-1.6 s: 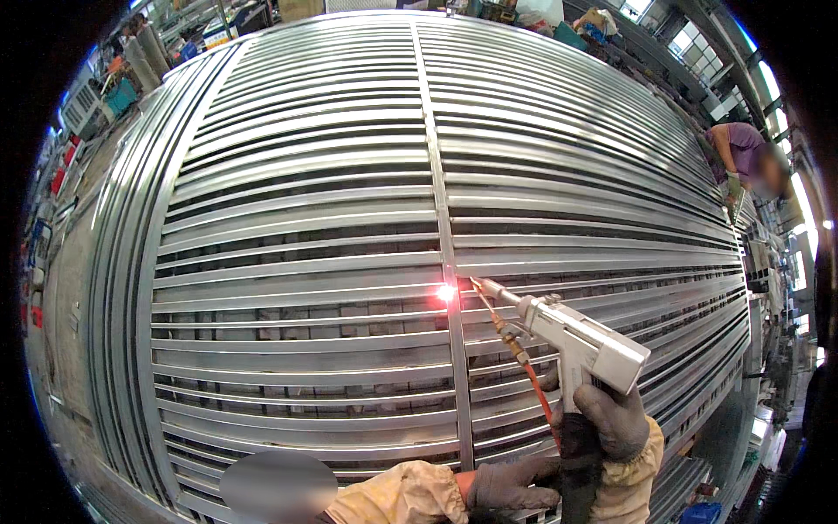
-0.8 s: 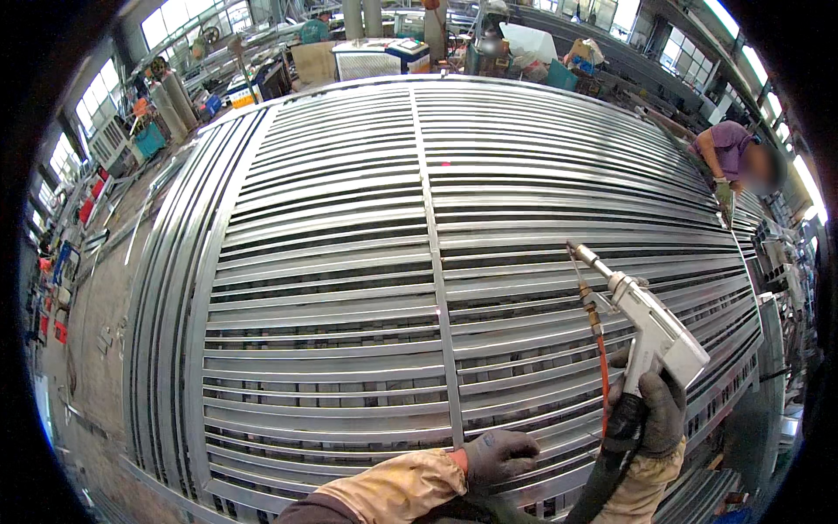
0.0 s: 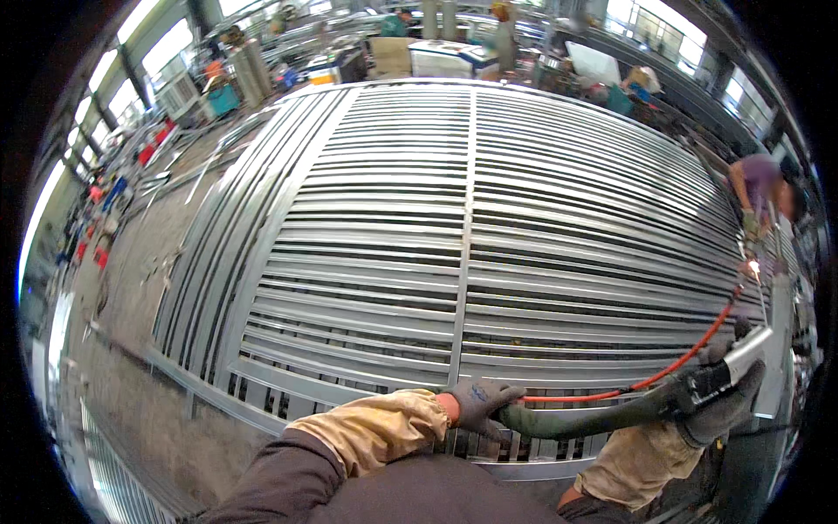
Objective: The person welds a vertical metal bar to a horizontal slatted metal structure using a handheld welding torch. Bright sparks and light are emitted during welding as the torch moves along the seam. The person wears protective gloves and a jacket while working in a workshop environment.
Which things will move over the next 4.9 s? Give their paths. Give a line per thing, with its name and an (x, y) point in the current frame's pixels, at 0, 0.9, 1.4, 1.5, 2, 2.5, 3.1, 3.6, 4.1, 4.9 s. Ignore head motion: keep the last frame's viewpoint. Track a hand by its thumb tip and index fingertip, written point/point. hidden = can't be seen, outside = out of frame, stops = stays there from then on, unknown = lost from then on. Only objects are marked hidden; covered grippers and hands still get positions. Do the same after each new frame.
silver handheld welding torch with green-sleeved cable: (744, 351) (735, 341) (794, 324) (796, 311) (773, 240) (716, 195) (731, 202) (795, 316) (787, 405) (527, 277)
left hand: (497, 432)/(521, 389) (430, 501)/(438, 480) outside/(440, 508) outside/(427, 512) outside (464, 463)/(456, 446) (489, 465)/(486, 450) (571, 480)/(562, 465) outside/(594, 512) (516, 386)/(530, 368)
right hand: (742, 369)/(749, 355) (733, 343)/(719, 316) (787, 334)/(774, 285) (785, 323)/(771, 276) (743, 206)/(723, 180) (727, 199)/(700, 181) (742, 212)/(710, 191) unknown

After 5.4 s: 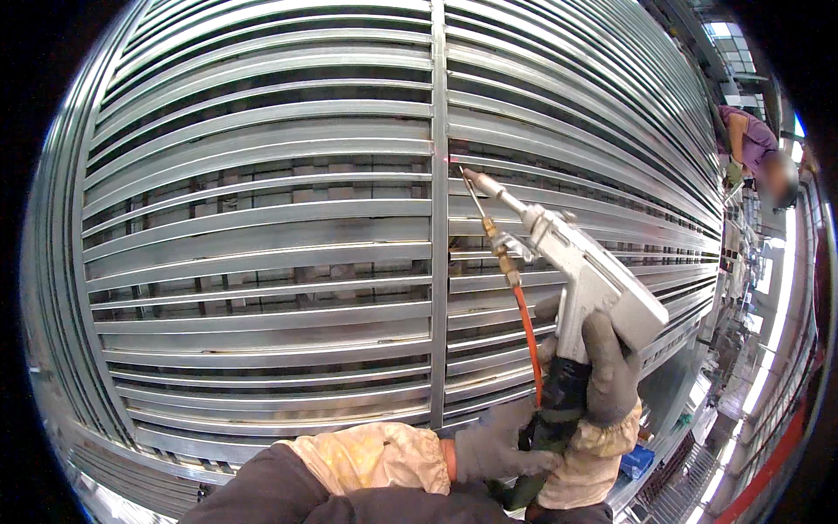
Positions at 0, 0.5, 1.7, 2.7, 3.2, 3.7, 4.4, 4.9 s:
silver handheld welding torch with green-sleeved cable: (592, 278) (582, 280) (573, 281) (569, 292) (585, 306) (572, 281) stops
left hand: (558, 465)/(568, 409) (548, 467)/(561, 418) (548, 469)/(562, 418) (542, 474)/(555, 433) (542, 483)/(553, 452) (543, 468)/(559, 427) (543, 463)/(556, 432) (539, 464)/(555, 435)
right hand: (584, 316)/(577, 288) (569, 322)/(565, 295) (555, 323)/(553, 297) (545, 340)/(550, 308) (564, 362)/(576, 325) (551, 327)/(563, 290) (545, 333)/(560, 298) (542, 338)/(556, 303)

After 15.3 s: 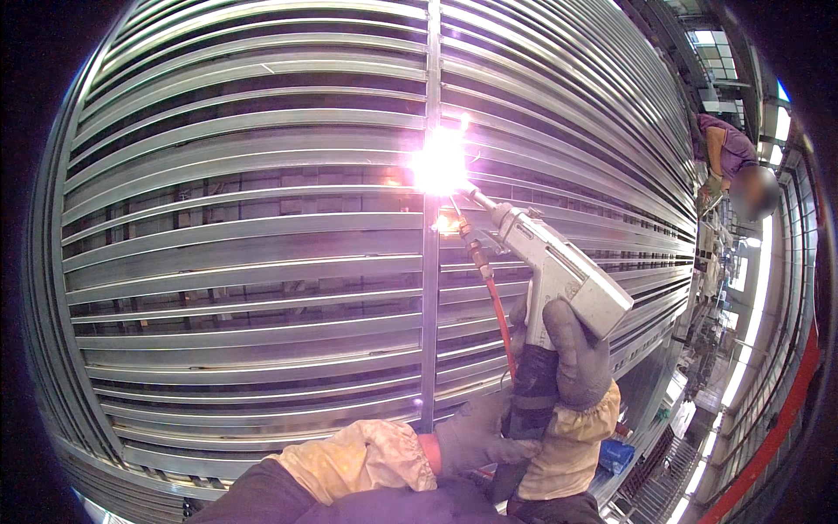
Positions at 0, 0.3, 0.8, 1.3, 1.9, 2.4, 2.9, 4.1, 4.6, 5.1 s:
silver handheld welding torch with green-sleeved cable: (558, 263) (556, 264) (557, 266) (557, 266) (559, 266) (557, 269) (559, 266) (574, 323) (545, 322) (542, 311)
left hand: (540, 451)/(545, 405) (541, 451)/(543, 405) (541, 454)/(546, 406) (541, 454)/(546, 402) (536, 453)/(540, 408) (537, 450)/(543, 409) (538, 453)/(541, 403) (526, 490)/(546, 445) (516, 484)/(533, 436) (519, 470)/(531, 427)
right hand: (545, 305)/(538, 288) (547, 306)/(537, 288) (547, 305)/(536, 292) (546, 307)/(537, 286) (546, 309)/(537, 290) (547, 311)/(539, 289) (547, 307)/(537, 290) (565, 373)/(559, 333) (535, 372)/(534, 331) (532, 354)/(529, 325)

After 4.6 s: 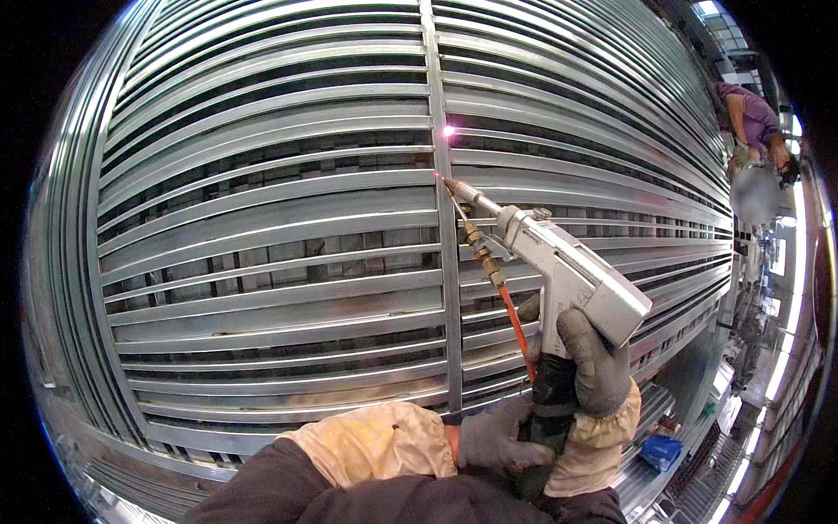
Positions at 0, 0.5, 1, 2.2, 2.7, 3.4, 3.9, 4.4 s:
silver handheld welding torch with green-sleeved cable: (571, 270) (566, 258) (566, 257) (566, 260) (567, 264) (564, 272) (564, 275) (582, 295)
left hand: (549, 462)/(571, 410) (553, 444)/(568, 397) (555, 443)/(569, 405) (551, 445)/(562, 407) (549, 449)/(562, 407) (547, 455)/(562, 407) (547, 459)/(563, 409) (548, 468)/(568, 424)
right hand: (561, 317)/(559, 278) (557, 299)/(554, 275) (556, 296)/(548, 267) (557, 298)/(544, 276) (551, 309)/(544, 279) (549, 316)/(545, 293) (547, 322)/(546, 290) (568, 339)/(567, 311)

